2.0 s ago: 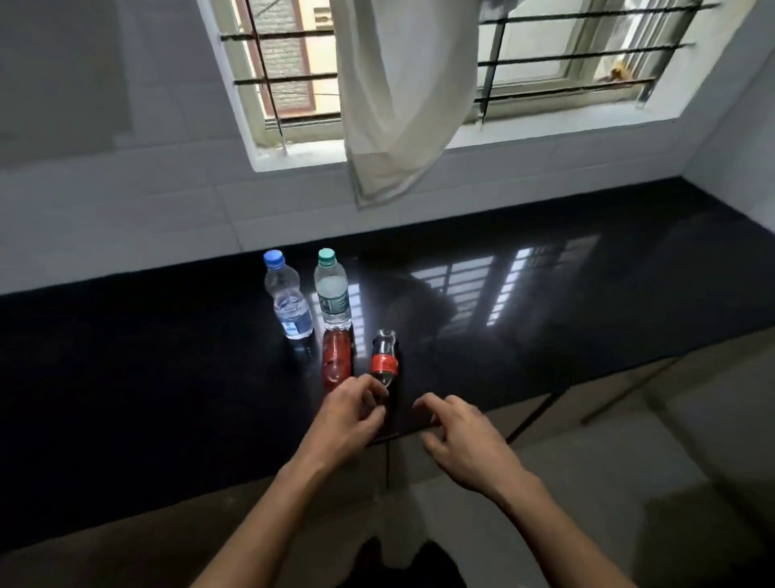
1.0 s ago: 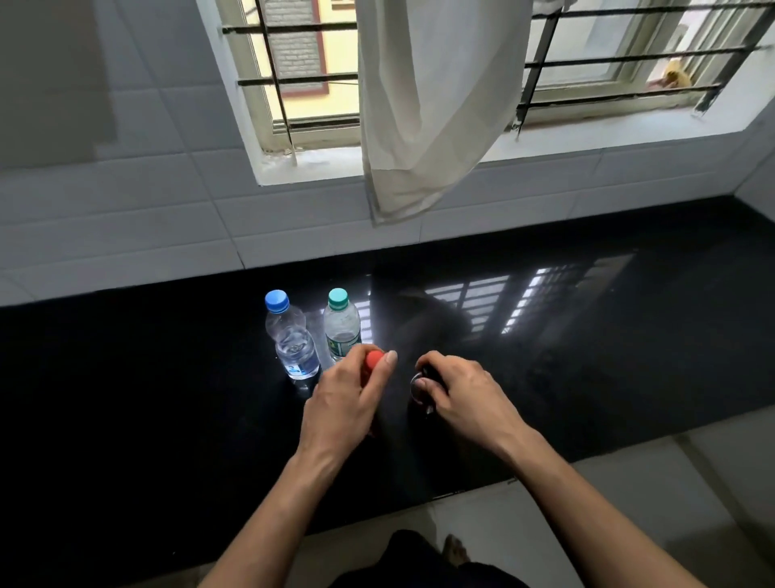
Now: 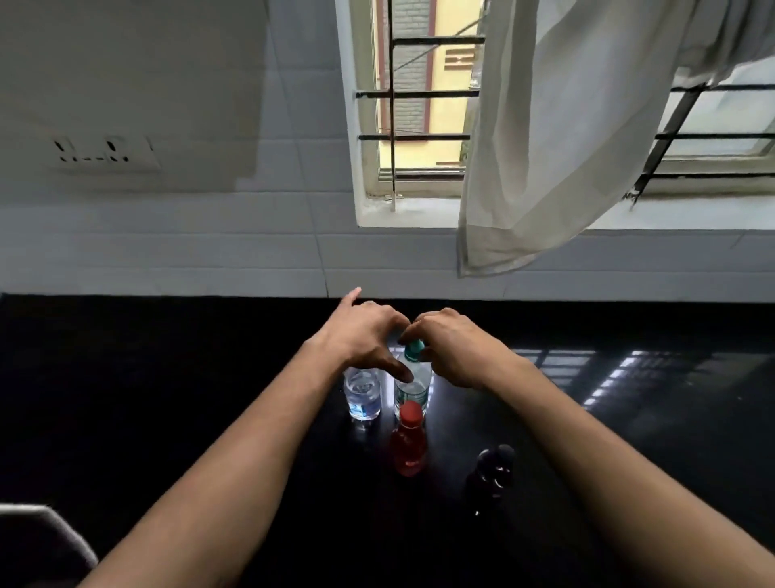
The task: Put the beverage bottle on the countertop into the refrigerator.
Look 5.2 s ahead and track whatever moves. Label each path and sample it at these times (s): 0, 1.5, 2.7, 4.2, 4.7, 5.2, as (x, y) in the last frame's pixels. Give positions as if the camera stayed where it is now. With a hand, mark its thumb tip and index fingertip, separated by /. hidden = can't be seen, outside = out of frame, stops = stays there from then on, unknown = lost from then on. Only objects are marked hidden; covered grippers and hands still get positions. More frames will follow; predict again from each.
small clear water bottle with blue cap: (362, 386) (362, 386) (359, 385) (364, 395) (361, 397) (377, 454)
small clear water bottle with green cap: (413, 381) (402, 388) (398, 392) (407, 383) (399, 377) (394, 397)
small red drink bottle with red cap: (409, 441) (409, 441) (409, 441) (409, 441) (400, 447) (410, 467)
small dark cola bottle with red label: (493, 474) (493, 474) (493, 474) hidden (432, 484) outside
left hand: (414, 384)/(403, 347) (372, 374)/(385, 308) (376, 382)/(370, 348) (430, 363)/(407, 339) (418, 348)/(398, 331) (425, 379)/(397, 363)
right hand: (422, 356)/(402, 339) (390, 347)/(421, 336) (364, 344)/(350, 336) (431, 433)/(461, 425) (376, 414)/(400, 400) (385, 450)/(416, 446)

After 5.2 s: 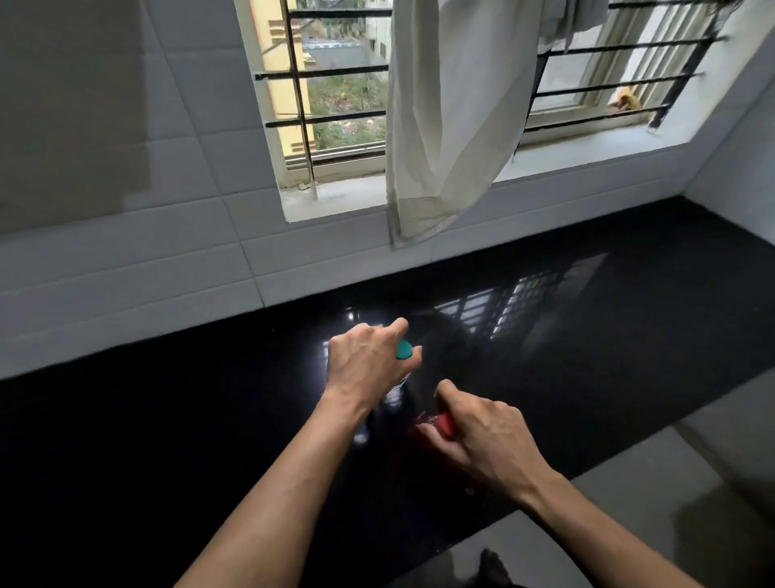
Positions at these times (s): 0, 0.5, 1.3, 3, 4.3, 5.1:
small clear water bottle with blue cap: (406, 436) (459, 491) outside hidden hidden hidden
small clear water bottle with green cap: (397, 376) (508, 458) outside outside outside outside
small red drink bottle with red cap: (436, 430) (581, 516) outside outside hidden hidden
small dark cola bottle with red label: (533, 506) outside outside outside hidden hidden
left hand: (422, 349)/(391, 344) (570, 433)/(527, 412) outside outside outside outside
right hand: (421, 424)/(445, 408) (590, 502)/(633, 507) outside outside outside outside

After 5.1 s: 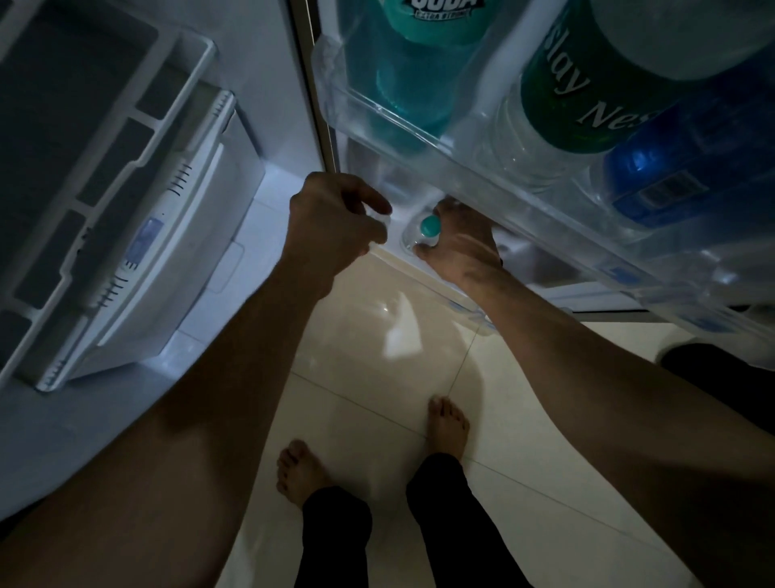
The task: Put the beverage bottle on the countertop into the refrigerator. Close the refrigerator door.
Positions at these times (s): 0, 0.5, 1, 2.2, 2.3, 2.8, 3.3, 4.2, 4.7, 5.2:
small red drink bottle with red cap: hidden (437, 258) (437, 258) hidden hidden (450, 246) stops
small dark cola bottle with red label: hidden (465, 279) (465, 279) (465, 279) (465, 279) hidden hidden (478, 270) stops
black refrigerator door with white inner shelves: (575, 164) (575, 164) (575, 164) (575, 164) (575, 164) (575, 164) (575, 164) (575, 164) (575, 164) outside
left hand: (387, 232)/(385, 212) (398, 211)/(404, 198) (396, 202)/(401, 182) (426, 217)/(432, 186) (420, 219)/(431, 189) (424, 217)/(433, 181) (396, 257)/(396, 231) (363, 322)/(368, 299) unknown
right hand: (417, 257)/(445, 243) (416, 204)/(436, 189) unknown

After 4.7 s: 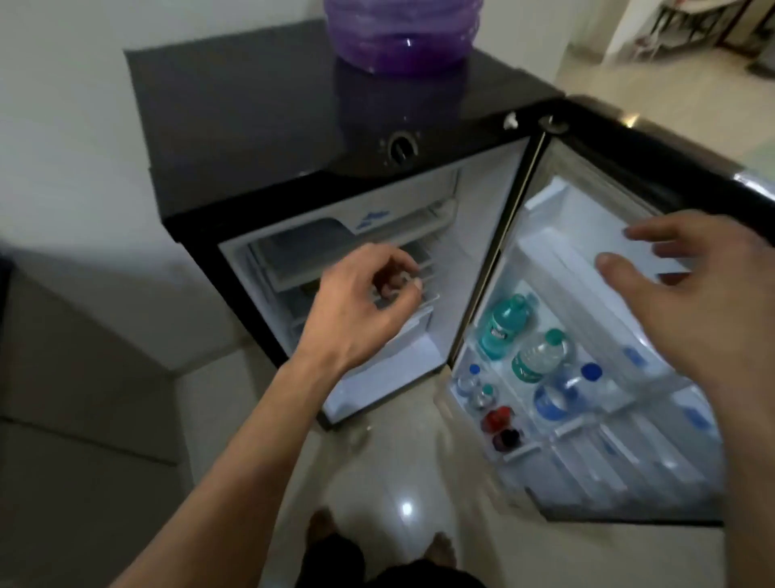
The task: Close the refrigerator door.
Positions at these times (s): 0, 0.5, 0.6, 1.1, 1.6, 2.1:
black refrigerator door with white inner shelves: (624, 352) (614, 343) (608, 347) (534, 377) (421, 309) (420, 291)
left hand: (412, 282)/(412, 273) (254, 216)/(218, 167) (261, 238)/(215, 169) (248, 237)/(210, 171) (183, 190)/(207, 178) (171, 189)/(199, 171)
right hand: (600, 246)/(625, 218) (654, 310)/(769, 249) (643, 316)/(759, 243) (419, 429)/(502, 261) (199, 219)/(217, 155) (189, 190)/(201, 156)

